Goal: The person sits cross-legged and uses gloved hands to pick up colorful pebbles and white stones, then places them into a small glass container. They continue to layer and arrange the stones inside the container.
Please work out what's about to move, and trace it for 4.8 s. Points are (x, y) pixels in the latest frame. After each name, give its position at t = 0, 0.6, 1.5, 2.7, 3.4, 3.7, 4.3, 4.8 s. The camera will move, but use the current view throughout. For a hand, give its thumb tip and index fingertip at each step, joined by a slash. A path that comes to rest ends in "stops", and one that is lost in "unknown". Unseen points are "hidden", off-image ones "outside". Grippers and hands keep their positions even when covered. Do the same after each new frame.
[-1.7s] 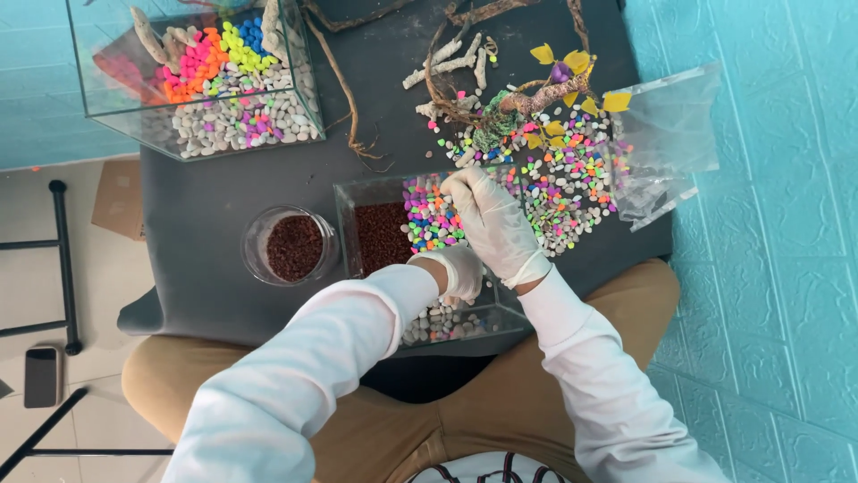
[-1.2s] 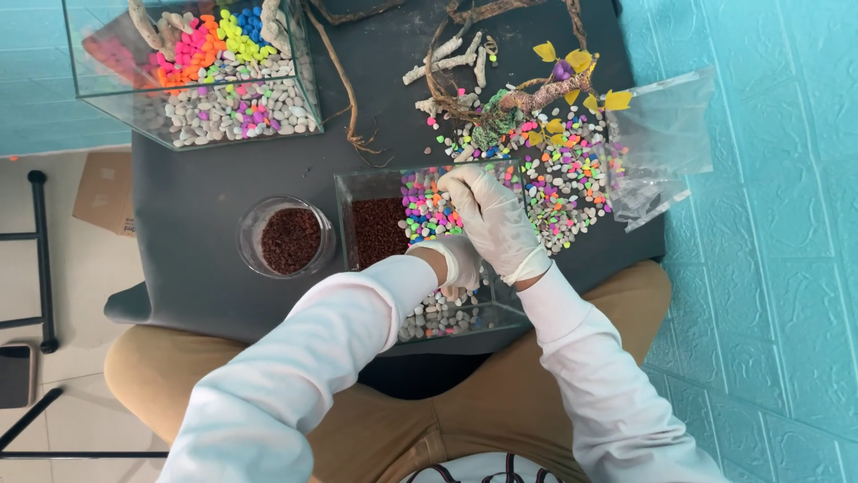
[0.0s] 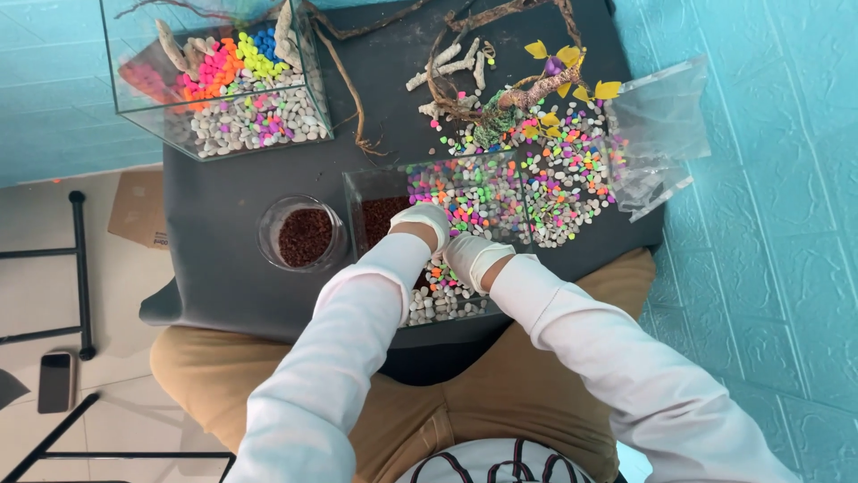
handful of colorful pebbles: hidden hidden (567, 202) (558, 213) (425, 236) (397, 226) stops
left hand: (441, 253)/(432, 251) (440, 258)/(430, 253) (465, 219)/(450, 221) (445, 221)/(468, 197) (420, 203)/(430, 200) (389, 184)/(409, 192) (395, 184)/(408, 197) (397, 188)/(410, 201)
right hand: (454, 256)/(452, 257) (452, 259)/(453, 260) (556, 209)/(566, 181) (567, 164)/(554, 202) (480, 171)/(468, 194) (437, 236)/(436, 243) (461, 251)/(454, 261) (466, 267)/(472, 269)

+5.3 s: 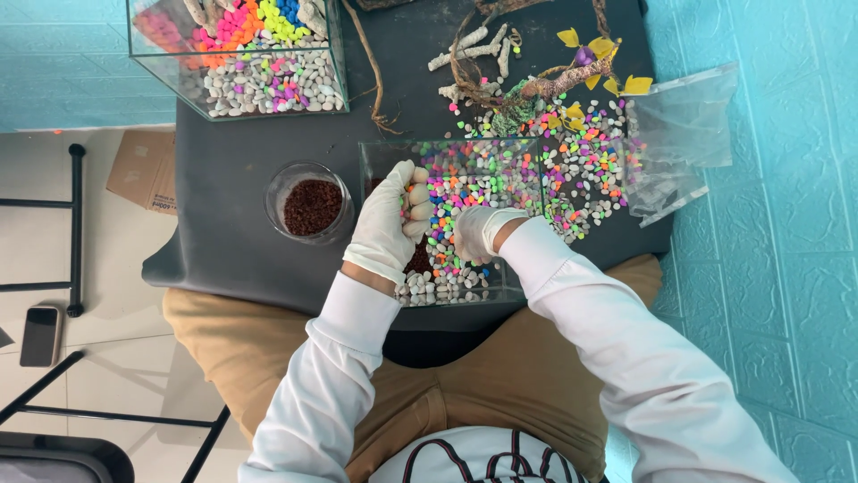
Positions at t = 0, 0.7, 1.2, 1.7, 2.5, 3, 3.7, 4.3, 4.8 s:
right hand: (463, 256)/(472, 259) (477, 251)/(485, 249) (474, 245)/(483, 237) (482, 240)/(486, 231) (474, 239)/(483, 231) (469, 227)/(473, 228) (468, 225)/(471, 229) (465, 229)/(474, 236) (467, 233)/(476, 237)

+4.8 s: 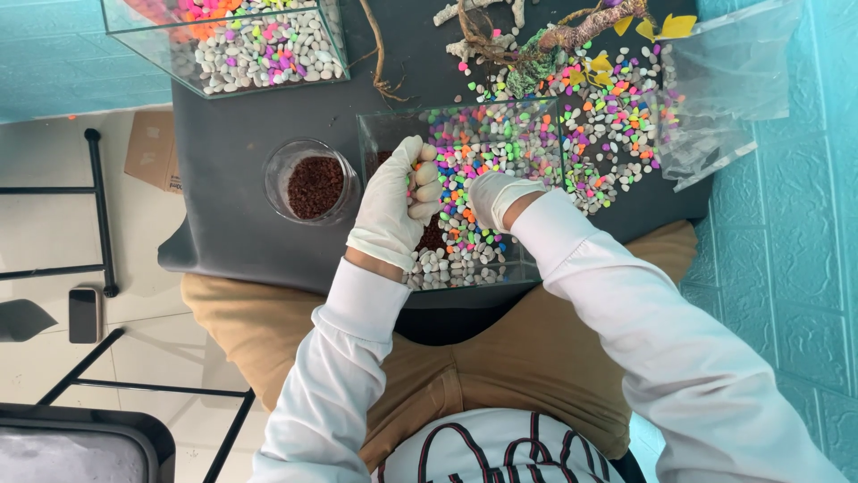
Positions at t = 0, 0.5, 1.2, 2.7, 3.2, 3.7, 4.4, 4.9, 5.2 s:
left hand: (417, 137)/(428, 154) (416, 138)/(426, 154) (426, 134)/(437, 140) (454, 213)/(460, 204) (464, 209)/(457, 206) (467, 201)/(463, 185) (472, 188)/(462, 165) (474, 185)/(461, 158) (468, 182)/(458, 157)
right hand: (482, 209)/(492, 214) (484, 210)/(495, 206) (453, 129)/(422, 147) (505, 250)/(503, 238) (498, 252)/(489, 238) (495, 268)/(491, 243) (499, 248)/(509, 242) (491, 253)/(500, 242) (494, 254)/(497, 240)

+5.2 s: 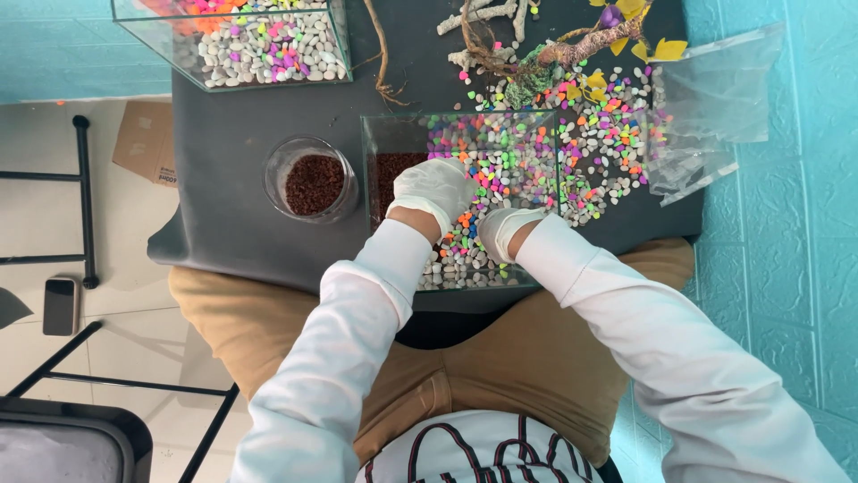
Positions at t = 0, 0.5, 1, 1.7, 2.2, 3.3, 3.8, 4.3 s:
right hand: (488, 256)/(492, 242) (481, 268)/(496, 243) (488, 242)/(494, 234) (489, 224)/(494, 225) (486, 233)/(493, 232) (487, 231)/(495, 233) (486, 226)/(494, 229) (486, 234)/(490, 231)

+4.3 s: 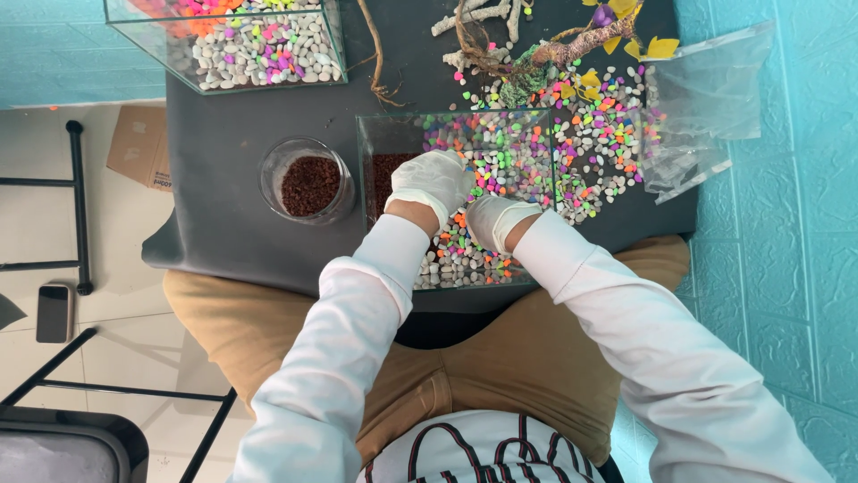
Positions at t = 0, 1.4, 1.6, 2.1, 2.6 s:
left hand: (474, 172)/(455, 159) (468, 172)/(457, 154) (466, 173)/(457, 152) (471, 172)/(457, 151) (472, 172)/(457, 177)
right hand: (483, 234)/(486, 232) (486, 214)/(490, 214) (483, 214)/(488, 214) (483, 207)/(488, 210) (498, 225)/(486, 211)

